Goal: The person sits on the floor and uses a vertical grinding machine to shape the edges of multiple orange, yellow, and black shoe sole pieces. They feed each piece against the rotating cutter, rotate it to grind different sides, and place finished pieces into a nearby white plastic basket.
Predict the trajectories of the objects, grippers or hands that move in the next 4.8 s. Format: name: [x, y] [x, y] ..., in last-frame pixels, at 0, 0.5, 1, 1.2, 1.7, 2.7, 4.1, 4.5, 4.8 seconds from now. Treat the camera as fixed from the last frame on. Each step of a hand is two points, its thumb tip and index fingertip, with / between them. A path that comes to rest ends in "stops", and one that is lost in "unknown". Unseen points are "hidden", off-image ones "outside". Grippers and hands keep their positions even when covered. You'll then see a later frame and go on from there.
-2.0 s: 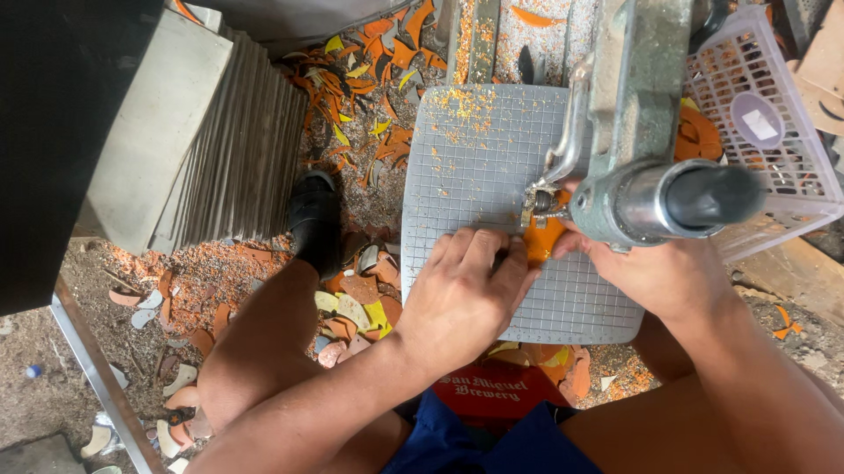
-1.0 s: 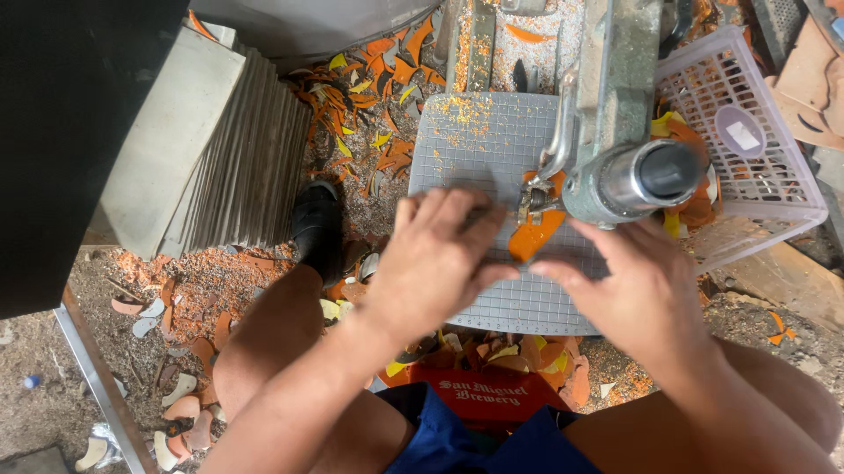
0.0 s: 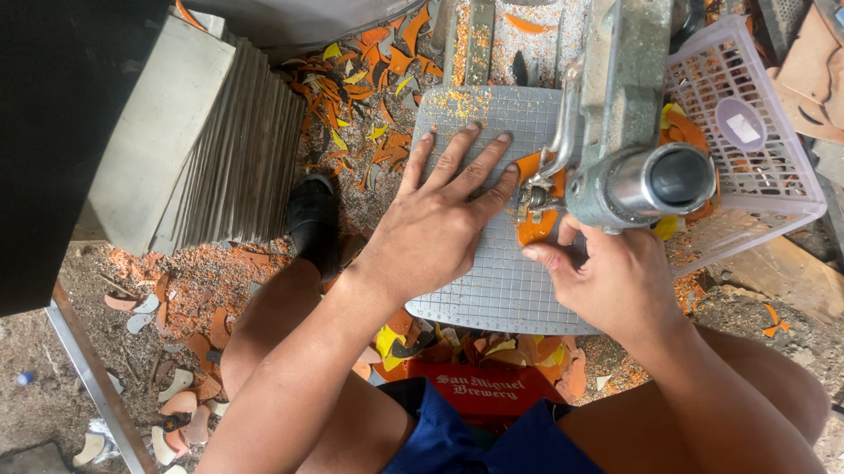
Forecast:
bright orange sole piece: [538, 200] [539, 186] [536, 173] [536, 168] [532, 155] [662, 103] hidden hidden hidden
left hand: [472, 222]/[513, 173] [468, 220]/[508, 171] [468, 217]/[505, 170] [469, 217]/[504, 169] [471, 214]/[500, 165] [477, 185]/[498, 171] [421, 169]/[413, 149] stops
right hand: [528, 252]/[569, 243] [540, 239]/[563, 167] [547, 230]/[565, 167] [547, 225]/[559, 162] [562, 215]/[575, 190] [675, 130]/[699, 99] [473, 298]/[480, 291] [453, 310]/[446, 294] [474, 400]/[453, 377]

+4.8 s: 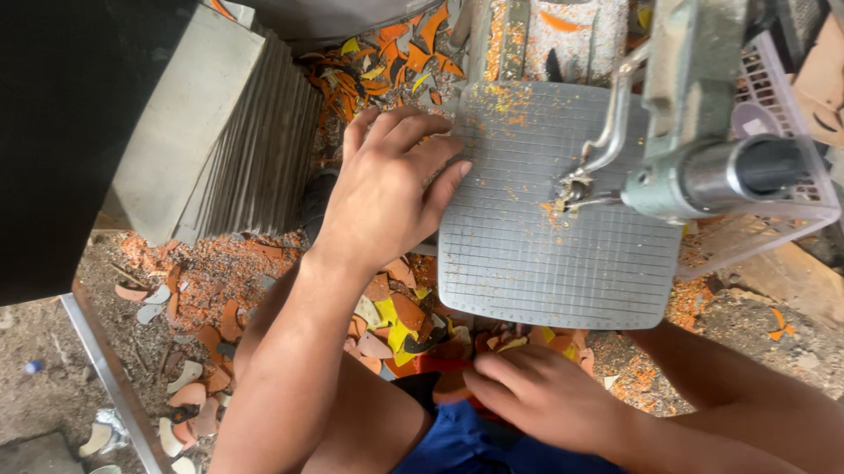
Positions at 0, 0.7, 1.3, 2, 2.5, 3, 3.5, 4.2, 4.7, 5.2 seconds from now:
brownish orange sole piece: [452, 387] [581, 277] [572, 259] [570, 253] [569, 250] [578, 248] [584, 242] [594, 232] [587, 223] [586, 209]
left hand: [461, 168]/[455, 144] [562, 343]/[549, 281] [552, 309]/[548, 249] [549, 299]/[545, 239] [553, 294]/[547, 234] [570, 291]/[557, 236] [585, 283]/[564, 237] [548, 264]/[552, 213] [533, 230]/[566, 189] [540, 228]/[564, 181]
right hand: [499, 401]/[478, 376] [592, 319]/[597, 273] [567, 300]/[589, 253] [564, 292]/[586, 247] [569, 282]/[585, 242] [581, 276]/[595, 240] [598, 268]/[605, 231] [577, 287]/[609, 253] [581, 266]/[600, 247] [591, 252]/[601, 239]

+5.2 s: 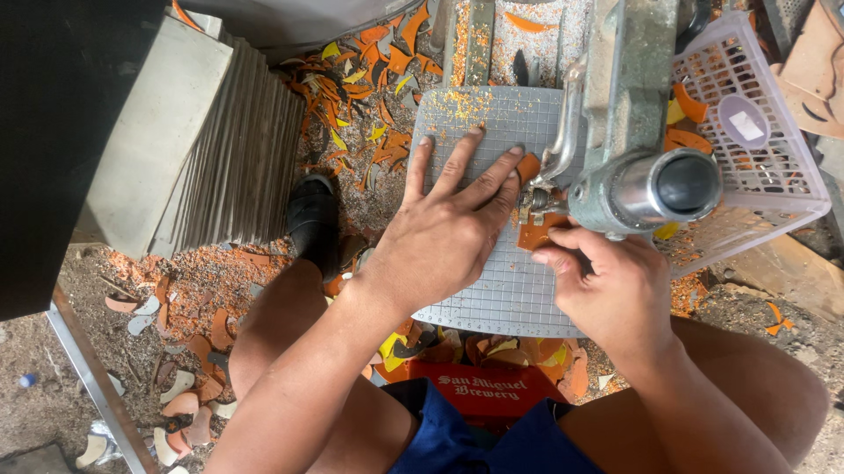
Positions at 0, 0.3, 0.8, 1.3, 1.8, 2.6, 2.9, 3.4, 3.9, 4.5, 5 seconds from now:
brownish orange sole piece: [537, 207] [537, 198] [533, 179] [529, 165] [528, 158] [541, 120] [685, 128] hidden hidden hidden hidden
wide orange sole piece: hidden hidden hidden hidden hidden hidden hidden hidden hidden [545, 371] [556, 259]
left hand: [491, 228]/[512, 180] [493, 222]/[512, 175] [491, 216]/[505, 170] [493, 212]/[500, 163] [488, 208]/[498, 157] [476, 178]/[509, 145] [510, 169]/[520, 156] [384, 99]/[379, 49] [401, 157]/[395, 133] [411, 158]/[407, 142] [474, 250]/[464, 234]
right hand: [546, 250]/[554, 236] [554, 241]/[557, 235] [563, 229]/[567, 195] [561, 213]/[568, 170] [554, 209]/[579, 166] [567, 172]/[585, 151] [650, 154]/[682, 132] [566, 275]/[574, 265] [517, 327]/[522, 320] [590, 411]/[596, 387] [586, 295]/[593, 251]

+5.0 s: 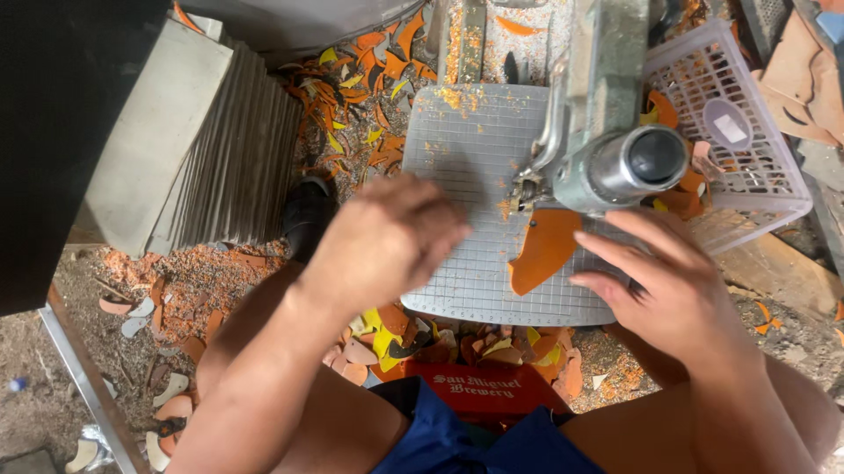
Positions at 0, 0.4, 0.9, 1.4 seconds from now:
wide orange sole piece: [545, 249] [526, 247] stops
left hand: [464, 238]/[455, 223] [502, 297]/[490, 266] [497, 288]/[489, 256] [500, 284]/[489, 253]
right hand: [575, 284]/[580, 240] [554, 274]/[543, 245] [555, 270]/[544, 246] [554, 266]/[542, 244]

